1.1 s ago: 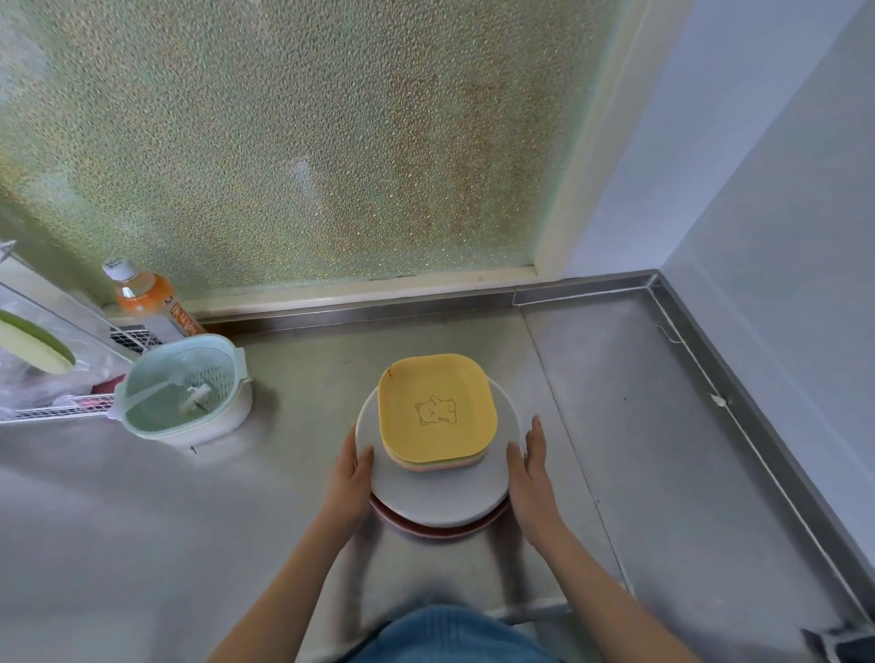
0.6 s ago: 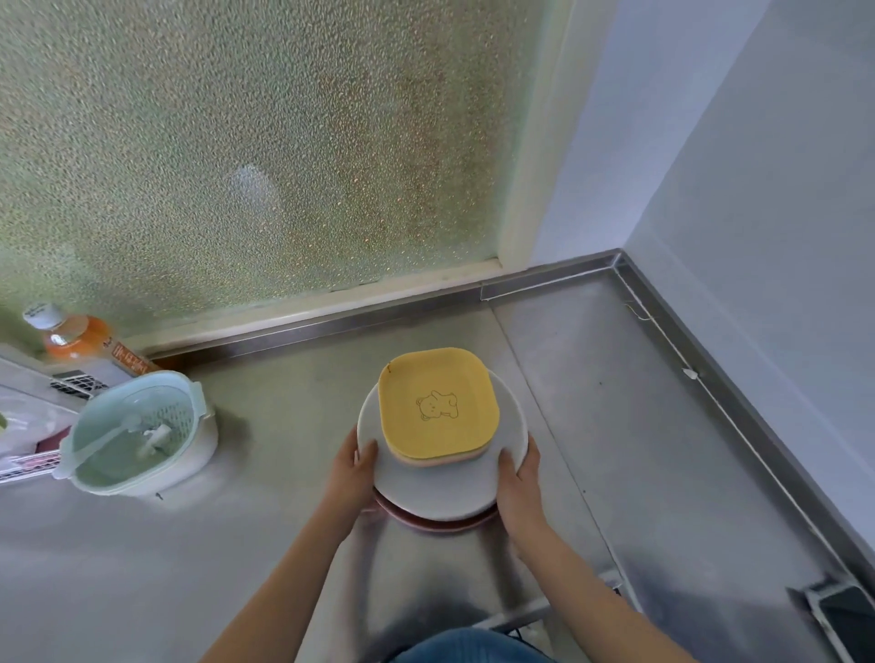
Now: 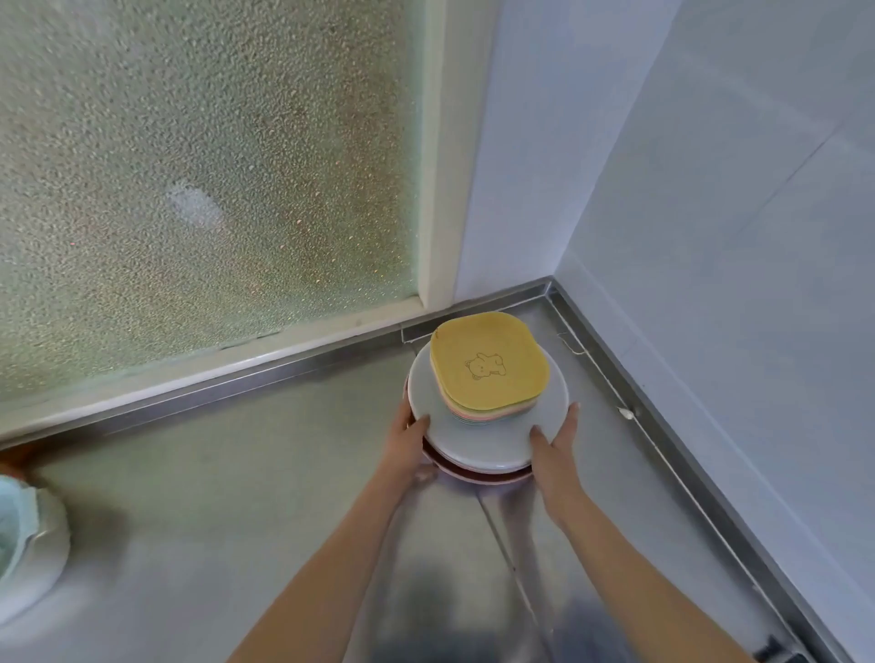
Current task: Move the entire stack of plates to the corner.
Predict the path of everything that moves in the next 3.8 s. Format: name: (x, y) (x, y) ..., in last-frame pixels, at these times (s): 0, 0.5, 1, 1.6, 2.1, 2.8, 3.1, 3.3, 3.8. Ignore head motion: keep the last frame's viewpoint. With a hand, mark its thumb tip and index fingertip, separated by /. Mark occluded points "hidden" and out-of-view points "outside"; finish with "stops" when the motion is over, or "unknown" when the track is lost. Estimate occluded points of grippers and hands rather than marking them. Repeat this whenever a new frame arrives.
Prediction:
stack of round plates, white on top: (488, 413) (534, 362) stops
stack of square plates, yellow on top: (488, 365) (535, 320) (540, 316) (542, 318) (544, 326) stops
left hand: (427, 421)/(425, 393) (483, 371)/(479, 345) (499, 358)/(482, 332) (494, 351)/(469, 320) (493, 308)/(469, 298) (513, 317)/(496, 305) (513, 318)/(487, 301) (509, 322)/(493, 305) (512, 326)/(487, 306)
right hand: (534, 426)/(574, 400) (579, 373)/(612, 350) (604, 347)/(626, 325) (607, 351)/(621, 326) (601, 335)/(599, 338) (599, 325)/(603, 313) (611, 319)/(592, 311) (610, 320)/(590, 312) (608, 327)/(600, 314)

